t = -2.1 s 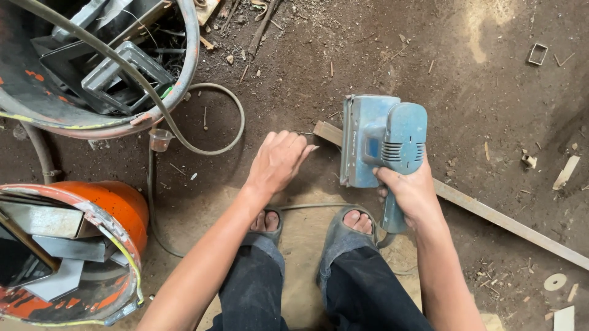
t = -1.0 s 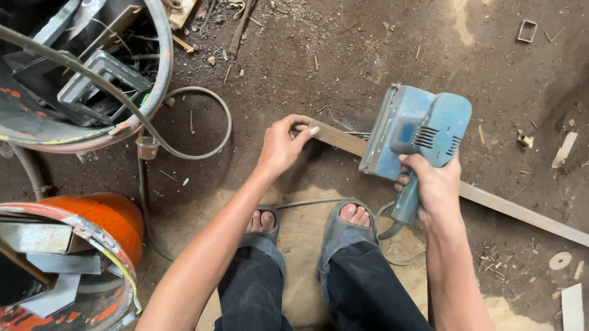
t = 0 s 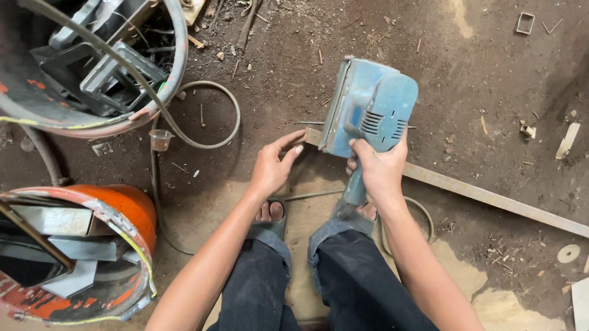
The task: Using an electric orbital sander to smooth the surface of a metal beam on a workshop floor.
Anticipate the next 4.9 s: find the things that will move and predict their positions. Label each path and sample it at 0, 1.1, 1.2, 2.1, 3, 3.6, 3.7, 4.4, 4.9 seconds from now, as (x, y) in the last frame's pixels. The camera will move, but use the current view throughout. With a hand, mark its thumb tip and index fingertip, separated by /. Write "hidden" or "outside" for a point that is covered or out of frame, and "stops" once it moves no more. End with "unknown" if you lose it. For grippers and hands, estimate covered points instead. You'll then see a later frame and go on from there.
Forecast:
blue electric orbital sander: (370, 115) (354, 107) (353, 108) (351, 109) (349, 103) (347, 103) (348, 104) (351, 104) (346, 104)
left hand: (299, 147)/(306, 130) (284, 156)/(290, 139) (283, 157)/(289, 140) (286, 160)/(302, 141) (285, 159)/(297, 134) (320, 179)/(334, 142) (317, 176)/(334, 142) (333, 191)/(336, 156) (331, 186)/(333, 155)
right hand: (352, 138)/(373, 122) (337, 134)/(359, 115) (336, 136)/(358, 117) (331, 126)/(354, 116) (329, 125)/(353, 112) (328, 130)/(352, 117) (327, 130)/(351, 118) (328, 131)/(351, 117) (328, 136)/(348, 116)

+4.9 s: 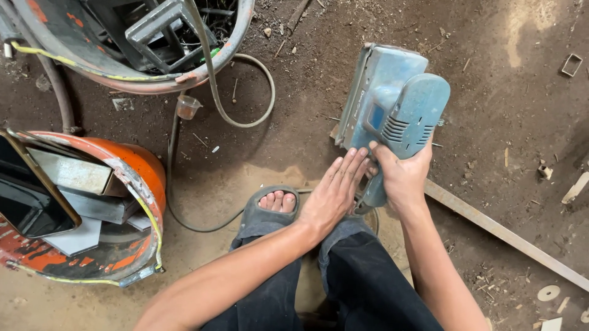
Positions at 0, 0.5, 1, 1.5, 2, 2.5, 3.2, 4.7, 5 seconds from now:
blue electric orbital sander: (396, 110) (386, 110) (382, 116) (373, 119) (391, 120) (392, 115) (394, 110) stops
left hand: (355, 189)/(367, 159) (353, 195)/(363, 158) (359, 202)/(372, 166) (359, 208)/(370, 169) (357, 210)/(369, 165) (359, 184)/(369, 160) (353, 177)/(368, 153) (358, 186)/(370, 155) (361, 187)/(369, 152)
right hand: (373, 140)/(399, 125) (369, 143)/(393, 122) (376, 153)/(395, 127) (377, 154)/(392, 129) (375, 142)/(396, 129) (378, 134)/(402, 118) (377, 128)/(410, 106) (374, 143)/(407, 122) (372, 146)/(406, 127)

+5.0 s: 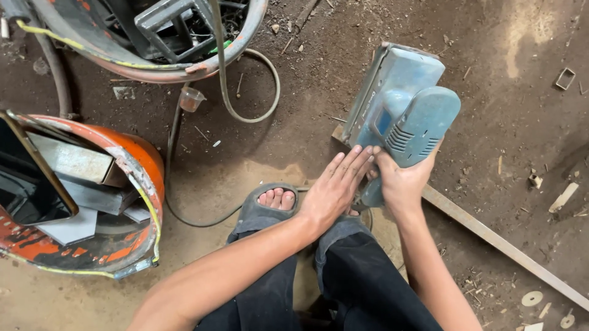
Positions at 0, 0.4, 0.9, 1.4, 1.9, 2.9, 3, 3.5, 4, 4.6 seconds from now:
blue electric orbital sander: (403, 112) (400, 110) (402, 109) (395, 110) (396, 116) (395, 127) (400, 132) (405, 137) (409, 148) (415, 167)
left hand: (362, 188)/(373, 154) (357, 187)/(371, 157) (353, 193)/(371, 157) (352, 196)/(370, 157) (358, 200)/(376, 165) (353, 195)/(369, 169) (356, 198)/(374, 173) (355, 196)/(375, 175) (358, 205)/(380, 187) (345, 211)/(371, 191)
right hand: (377, 148)/(411, 130) (376, 146)/(408, 126) (380, 144)/(411, 121) (377, 146)/(405, 121) (385, 148)/(410, 124) (381, 145)/(407, 132) (387, 149)/(413, 137) (390, 151)/(417, 140) (390, 159)/(424, 143) (407, 184)/(397, 183)

